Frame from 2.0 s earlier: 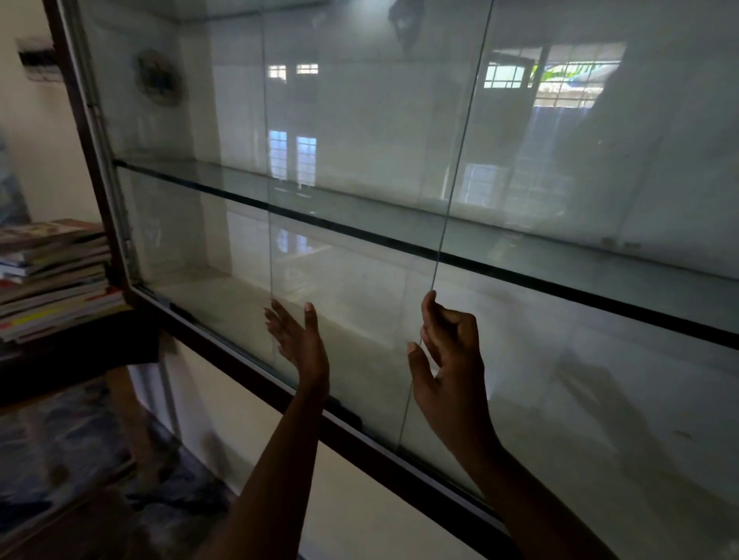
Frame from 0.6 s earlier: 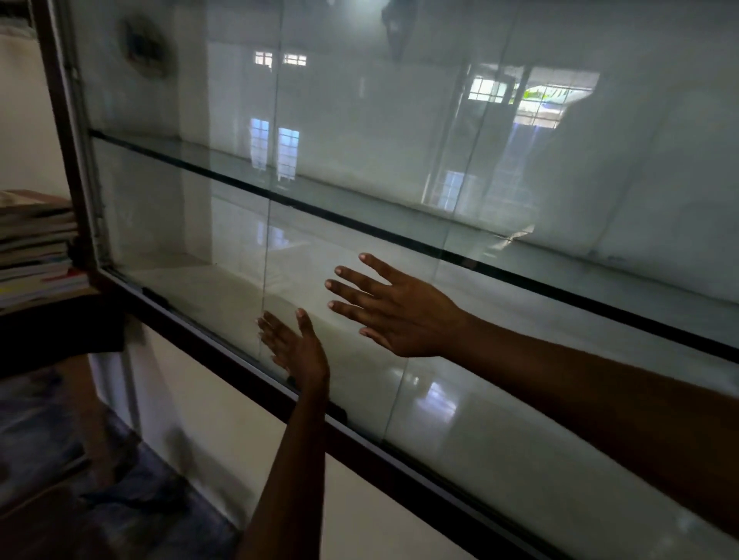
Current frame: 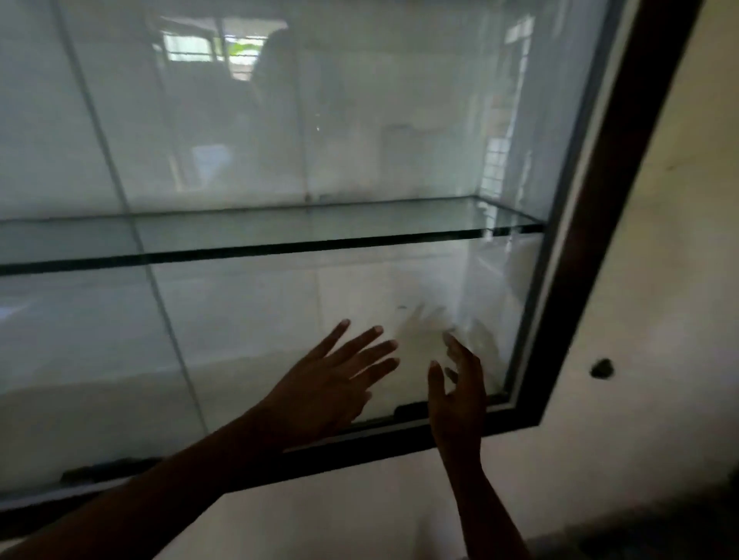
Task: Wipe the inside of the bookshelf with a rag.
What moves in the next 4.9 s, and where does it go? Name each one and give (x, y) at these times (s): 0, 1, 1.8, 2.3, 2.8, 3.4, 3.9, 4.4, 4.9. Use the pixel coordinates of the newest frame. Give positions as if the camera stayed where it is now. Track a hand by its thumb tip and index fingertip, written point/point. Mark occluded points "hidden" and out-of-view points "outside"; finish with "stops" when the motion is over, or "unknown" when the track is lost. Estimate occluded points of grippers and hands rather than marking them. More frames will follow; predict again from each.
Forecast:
sliding glass door panel: (289, 150) (258, 183) (37, 213) (89, 208) outside outside outside outside outside
left hand: (376, 391)/(401, 355) (398, 353)/(423, 329) (266, 404)/(259, 353) (202, 391)/(142, 397) (202, 402)/(146, 396) (176, 419)/(140, 406) (147, 435)/(112, 435) outside/(182, 552) outside
right hand: (438, 359)/(452, 335) (418, 383)/(423, 357) (307, 372)/(303, 351) (251, 334)/(244, 299) (142, 354)/(133, 310) (128, 341)/(123, 305) (113, 346)/(124, 316) (229, 485)/(223, 482) outside

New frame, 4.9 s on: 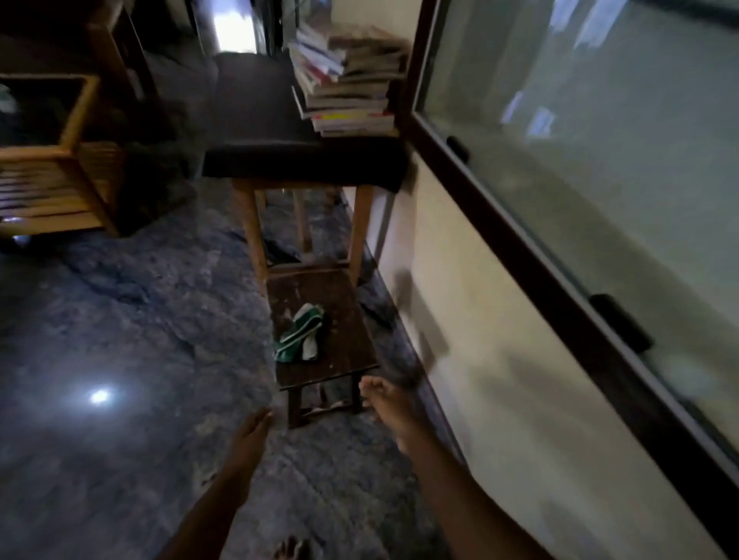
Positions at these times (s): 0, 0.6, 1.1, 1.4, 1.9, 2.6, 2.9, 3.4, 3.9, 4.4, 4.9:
small brown wooden stool: (320, 327) (315, 327) (356, 425) outside outside outside stops
green and white rag: (300, 333) (300, 333) (300, 333) (300, 333) (300, 333) outside outside hidden hidden hidden hidden
left hand: (269, 422)/(273, 412) (279, 366)/(279, 367) (314, 459)/(321, 460) outside outside outside outside unknown
right hand: (362, 389)/(358, 386) (327, 364)/(332, 377) (388, 491)/(387, 502) outside outside outside outside unknown

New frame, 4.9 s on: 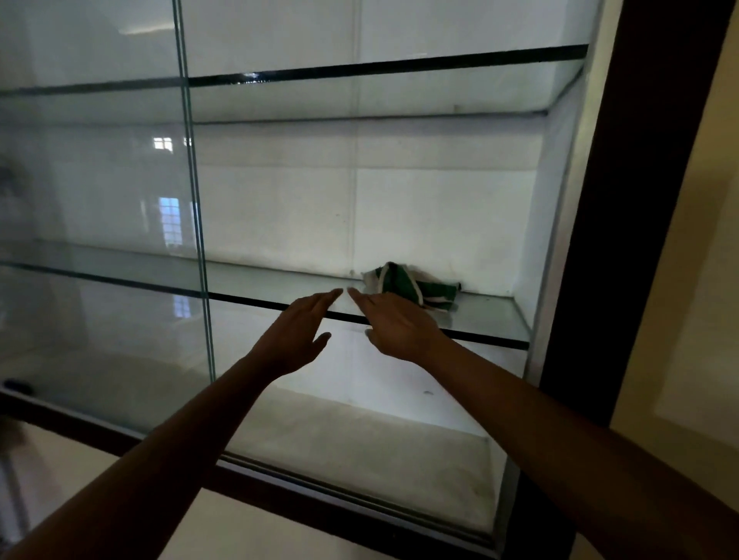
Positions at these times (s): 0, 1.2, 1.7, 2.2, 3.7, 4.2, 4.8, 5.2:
small brown wooden stool: outside outside outside outside hidden hidden hidden (257, 511)
left hand: (327, 334)/(339, 293) outside outside outside (302, 355)/(308, 302) (323, 319)/(331, 291) (319, 319)/(334, 299) (309, 357)/(326, 319)
right hand: (368, 320)/(350, 287) outside outside outside (375, 335)/(369, 307) (385, 322)/(371, 301) (386, 323)/(368, 310) (385, 275)/(383, 253)

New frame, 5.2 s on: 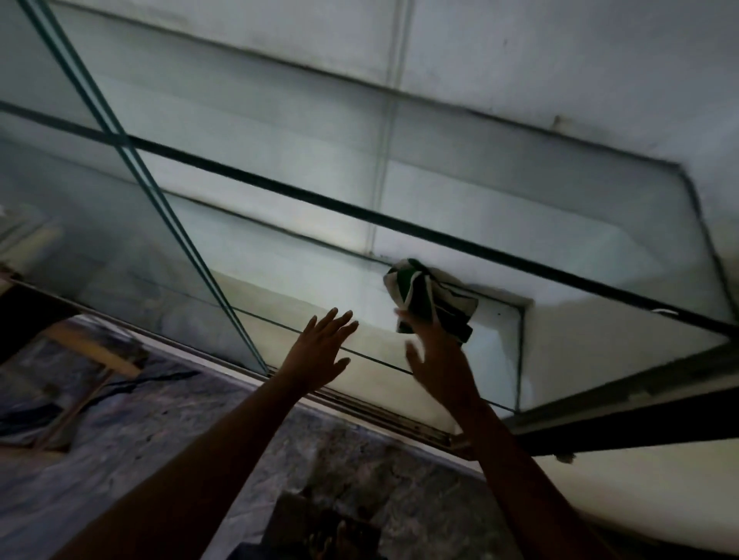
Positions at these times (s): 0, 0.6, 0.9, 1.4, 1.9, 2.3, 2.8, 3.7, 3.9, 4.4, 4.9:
green and white rag: (430, 299) (413, 313) (337, 242) hidden hidden hidden outside outside hidden hidden hidden
left hand: (337, 376)/(349, 331) (331, 360)/(331, 314) (180, 211)/(136, 94) unknown
right hand: (408, 332)/(408, 296) (413, 330)/(408, 295) (371, 268)/(324, 209) unknown

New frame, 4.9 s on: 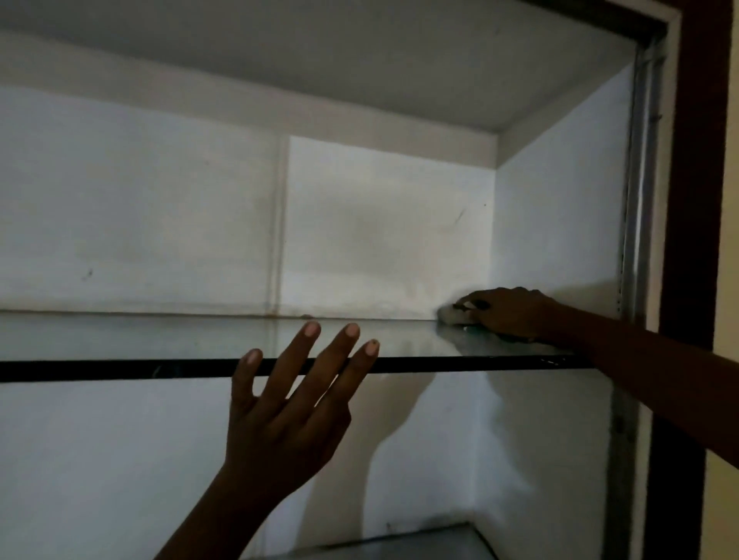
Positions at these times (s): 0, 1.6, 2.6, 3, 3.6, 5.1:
green and white rag: (473, 314) (190, 559) outside outside outside outside
left hand: (328, 372)/(361, 330) outside unknown
right hand: (457, 314)/(454, 304) outside/(178, 554) unknown

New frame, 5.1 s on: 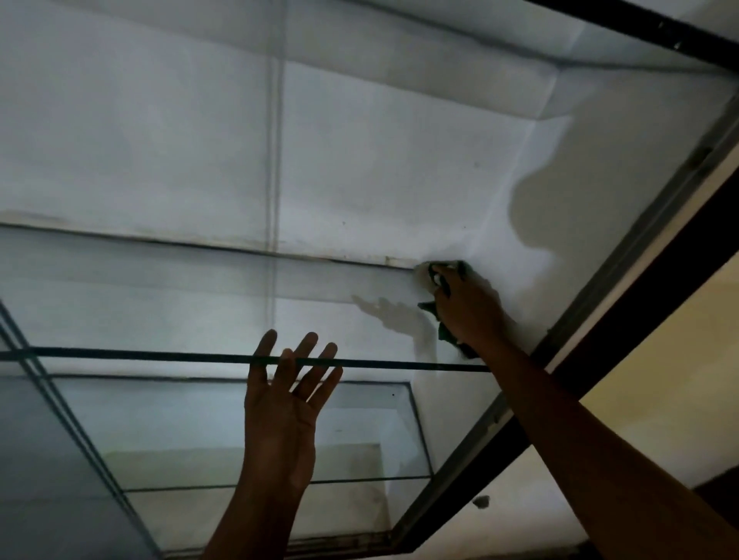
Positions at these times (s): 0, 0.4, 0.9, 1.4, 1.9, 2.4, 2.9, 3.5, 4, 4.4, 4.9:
green and white rag: (450, 298) (342, 294) (287, 397) (261, 412) (113, 382) (71, 396) (151, 460) (359, 431) (400, 428) (368, 406) (268, 407)
left hand: (289, 355)/(282, 326) (268, 346)/(287, 326) (181, 440)/(222, 410) (154, 482)/(161, 479) (165, 485)/(168, 469) (168, 483)/(172, 469) (159, 488)/(172, 470) (245, 480)/(245, 467) (245, 481)/(249, 469) (246, 480)/(250, 468) (178, 492)/(200, 477)
right hand: (435, 284)/(434, 260) (330, 295)/(315, 266) (318, 397)/(277, 376) (272, 412)/(241, 394) (109, 382)/(99, 375) (70, 416)/(30, 400) (175, 462)/(139, 480) (360, 437)/(355, 407) (393, 419)/(399, 400) (348, 411)/(352, 383) (251, 433)/(241, 397)

